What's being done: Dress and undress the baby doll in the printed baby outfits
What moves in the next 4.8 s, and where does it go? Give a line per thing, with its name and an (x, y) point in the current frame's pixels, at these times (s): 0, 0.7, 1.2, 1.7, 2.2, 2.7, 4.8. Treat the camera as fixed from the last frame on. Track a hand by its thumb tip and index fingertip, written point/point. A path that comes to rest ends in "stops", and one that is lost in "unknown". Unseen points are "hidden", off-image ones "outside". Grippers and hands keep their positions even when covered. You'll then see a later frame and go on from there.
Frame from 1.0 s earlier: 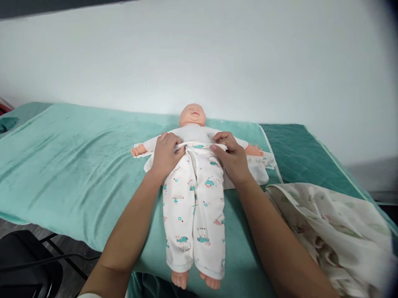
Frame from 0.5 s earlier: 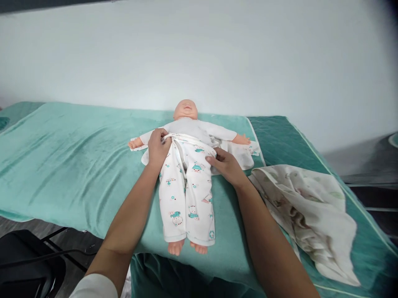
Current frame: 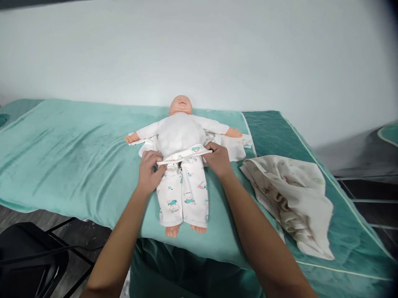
teal-print baby pants: (183, 186) (184, 165) (185, 173) (184, 176) (181, 182) (180, 223) hidden
left hand: (165, 162)/(163, 164) (171, 138)/(168, 135) (175, 162)/(169, 161) (174, 163)/(169, 161) (171, 195)/(165, 195) (169, 232)/(158, 232) unknown
right hand: (201, 151)/(209, 154) (199, 147)/(203, 142) (203, 148)/(208, 150) (194, 186)/(202, 177) (184, 202)/(196, 184) (203, 222)/(204, 206) (151, 132)/(154, 114)

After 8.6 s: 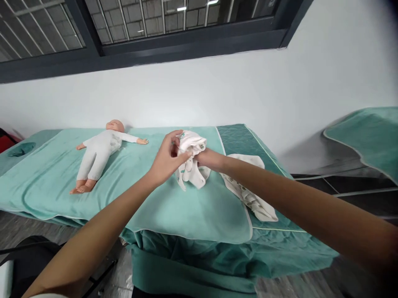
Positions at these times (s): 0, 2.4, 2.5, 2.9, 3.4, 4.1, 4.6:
teal-print baby pants: (190, 146) (28, 277) stops
cream printed baby shirt: (252, 192) (231, 175) (243, 176) (238, 174) (186, 157) (190, 155) (186, 156)
cream printed baby pants: (248, 172) (235, 169) (246, 170) (239, 169) (181, 150) (183, 153) (193, 145)
left hand: (184, 151)/(181, 133) (95, 214)/(77, 206) (143, 185)/(140, 176) (185, 165)/(186, 164) (172, 156)/(174, 150) unknown

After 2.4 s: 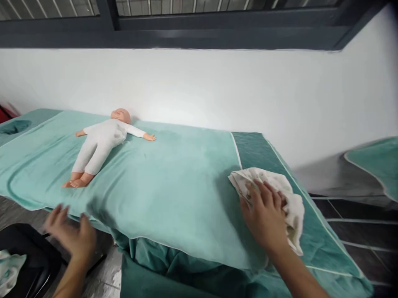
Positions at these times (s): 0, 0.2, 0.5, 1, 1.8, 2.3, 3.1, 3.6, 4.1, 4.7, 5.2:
cream printed baby shirt: (271, 203) (278, 201) (273, 200) (213, 173) (216, 171) (208, 169) (203, 167) (204, 167) (200, 168) (229, 187) (249, 206)
cream printed baby pants: (267, 190) (277, 192) (270, 189) (202, 159) (203, 163) (214, 153) (261, 140) (253, 165) (256, 177) (264, 179) (264, 179)
left hand: (89, 214)/(68, 205) (147, 188)/(145, 177) (196, 171)/(197, 169) (186, 161)/(186, 153) unknown
right hand: (242, 197)/(245, 186) (266, 197)/(277, 187) (254, 181)/(254, 176) (201, 153)/(196, 147) (197, 164)/(193, 160) (218, 148)/(213, 142) (250, 142)/(265, 134) (245, 162)/(248, 150) (256, 179)/(244, 162) (204, 162)/(195, 151) (222, 151)/(216, 151)

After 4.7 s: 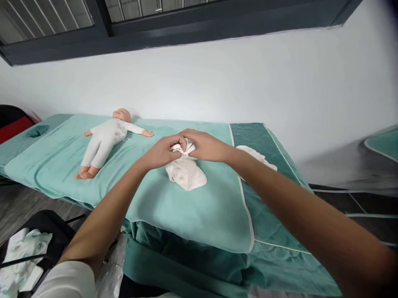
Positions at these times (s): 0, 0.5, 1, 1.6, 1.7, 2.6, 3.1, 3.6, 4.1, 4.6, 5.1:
cream printed baby shirt: (186, 168) (185, 175) (184, 167) (186, 174) (185, 173) (184, 160) (183, 160) (183, 160) (183, 160) (186, 159) (187, 160)
left hand: (178, 155)/(183, 151) (150, 145)/(161, 137) (137, 140)/(143, 134) (164, 148)/(168, 144) (173, 157)/(177, 153) (177, 143)/(172, 137) (174, 150)/(170, 143) (172, 171)/(170, 161) (143, 158)/(140, 151) (133, 146)/(134, 144) (136, 144)/(134, 142)
right hand: (186, 152)/(179, 144) (196, 141)/(193, 141) (251, 138)/(233, 135) (200, 152)/(194, 142) (189, 159)/(188, 149) (186, 144)/(194, 139) (185, 155)/(192, 147) (182, 178)/(188, 166) (172, 165)/(178, 154) (169, 155)/(174, 147) (153, 179)/(156, 163)

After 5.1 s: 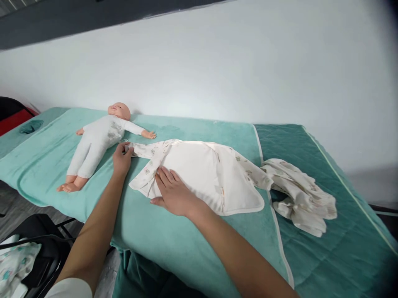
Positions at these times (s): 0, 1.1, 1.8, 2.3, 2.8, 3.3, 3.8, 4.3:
left hand: (132, 148)/(130, 145) (131, 147)/(128, 141) (139, 153)/(144, 150) (139, 151)/(144, 147) (139, 152)/(143, 148) (139, 152)/(143, 147) (138, 152)/(142, 148) (142, 152)/(146, 148)
right hand: (150, 199)/(156, 175) (166, 175)/(164, 168) (172, 175)/(168, 165) (255, 162)/(255, 159) (264, 164)/(270, 171) (271, 160)/(279, 155) (261, 167)/(267, 158) (229, 168)/(233, 156)

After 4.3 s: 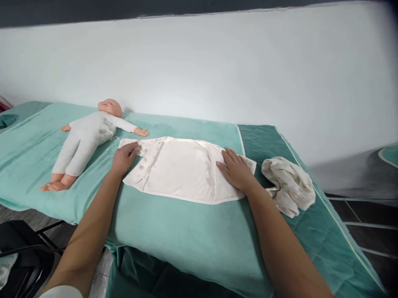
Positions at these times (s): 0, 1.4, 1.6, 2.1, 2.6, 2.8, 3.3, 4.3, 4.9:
left hand: (136, 149)/(139, 146) (132, 171)/(133, 173) (131, 171)/(132, 172) (124, 167)/(123, 165) (146, 181)/(148, 183) (145, 180)/(147, 183) (150, 152)/(154, 145) (151, 190)/(156, 177) (81, 143)/(78, 136)
right hand: (217, 163)/(220, 152) (151, 153)/(153, 148) (158, 151)/(159, 149) (158, 144)/(161, 134) (159, 153)/(153, 147) (165, 153)/(163, 148) (158, 149)/(159, 143) (182, 163)/(191, 153) (117, 125)/(129, 114)

